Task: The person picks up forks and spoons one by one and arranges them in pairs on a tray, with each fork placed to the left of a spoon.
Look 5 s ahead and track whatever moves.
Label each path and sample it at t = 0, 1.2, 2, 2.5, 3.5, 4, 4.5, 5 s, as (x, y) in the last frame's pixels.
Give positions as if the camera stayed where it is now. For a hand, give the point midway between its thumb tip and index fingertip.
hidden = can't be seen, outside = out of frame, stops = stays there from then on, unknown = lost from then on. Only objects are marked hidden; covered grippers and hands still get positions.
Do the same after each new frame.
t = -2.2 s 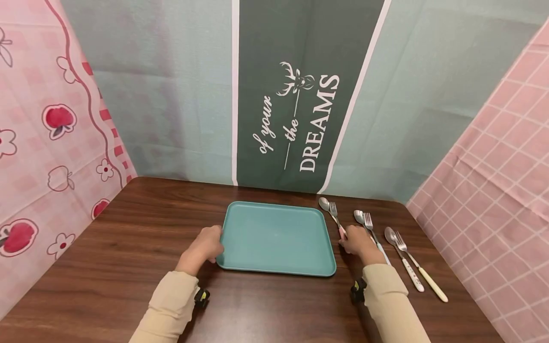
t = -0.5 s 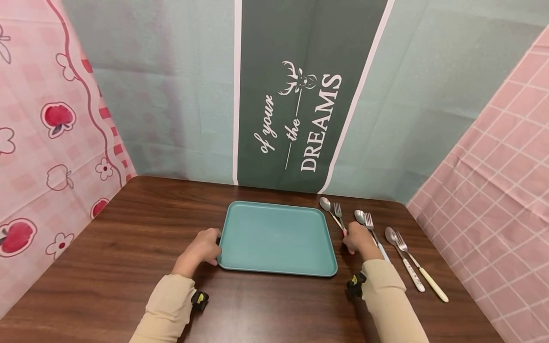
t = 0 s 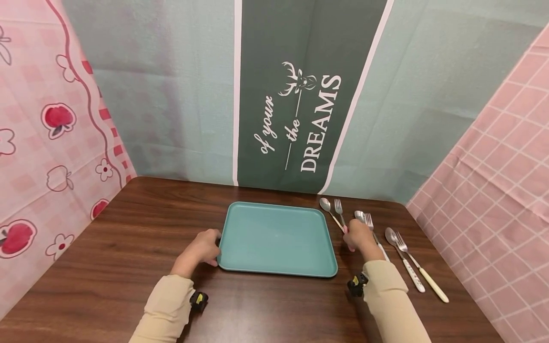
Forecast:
pink-handled fork: (344, 224) (318, 228) (292, 227) (280, 230) (262, 231) (251, 232) (242, 232) (236, 233)
right hand: (355, 237) (328, 241) (304, 243) (289, 246) (269, 247) (259, 248) (248, 252) (236, 251)

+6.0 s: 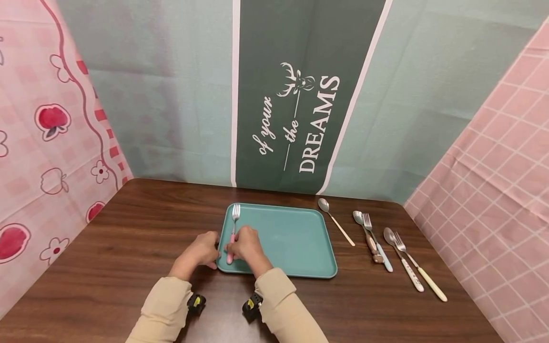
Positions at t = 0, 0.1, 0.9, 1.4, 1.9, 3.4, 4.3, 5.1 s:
right hand: (232, 251) (231, 251) (238, 248) (245, 247) (251, 245) (298, 239) (326, 233) (340, 232)

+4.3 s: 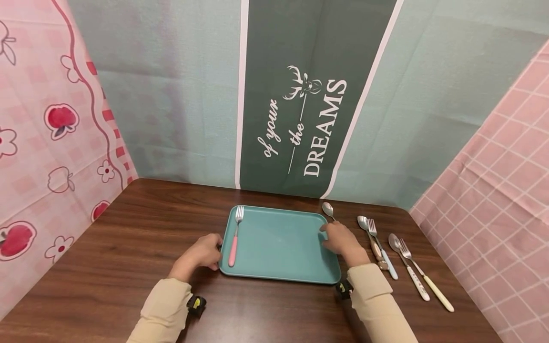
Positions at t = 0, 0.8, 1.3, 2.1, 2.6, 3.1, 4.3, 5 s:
spoon with slim cream handle: (338, 225) (338, 225) (338, 225) (340, 229) (342, 228) (342, 226) (335, 225) (316, 227)
right hand: (330, 238) (344, 237) (353, 239) (354, 243) (354, 245) (358, 245) (350, 241) (331, 247)

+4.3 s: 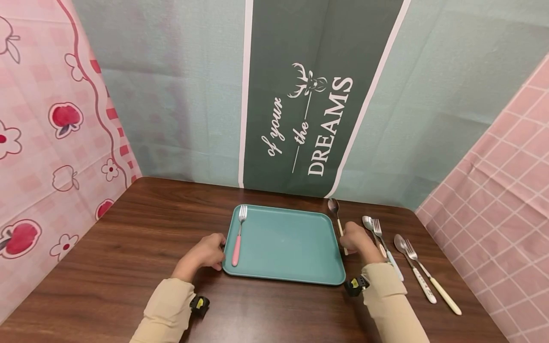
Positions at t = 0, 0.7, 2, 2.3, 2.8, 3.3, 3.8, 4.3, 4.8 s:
spoon with slim cream handle: (340, 226) (320, 228) (293, 229) (288, 229) (275, 230) (264, 233) (260, 234) (255, 232) (254, 234)
right hand: (355, 241) (336, 248) (306, 251) (301, 251) (287, 252) (275, 253) (269, 255) (261, 255) (260, 256)

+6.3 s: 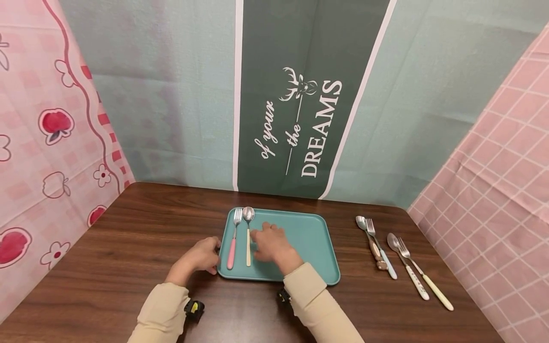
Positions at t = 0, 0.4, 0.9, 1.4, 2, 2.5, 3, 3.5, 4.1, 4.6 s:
right hand: (260, 250) (263, 248) (273, 250) (292, 248) (312, 243) (328, 247) (346, 246) (364, 250) (381, 254) (387, 258)

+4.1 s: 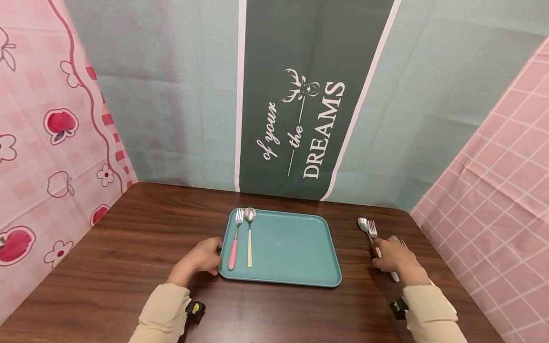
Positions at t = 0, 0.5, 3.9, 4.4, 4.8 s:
light-blue-handled fork: (380, 246) (382, 251) hidden (368, 242) (350, 241)

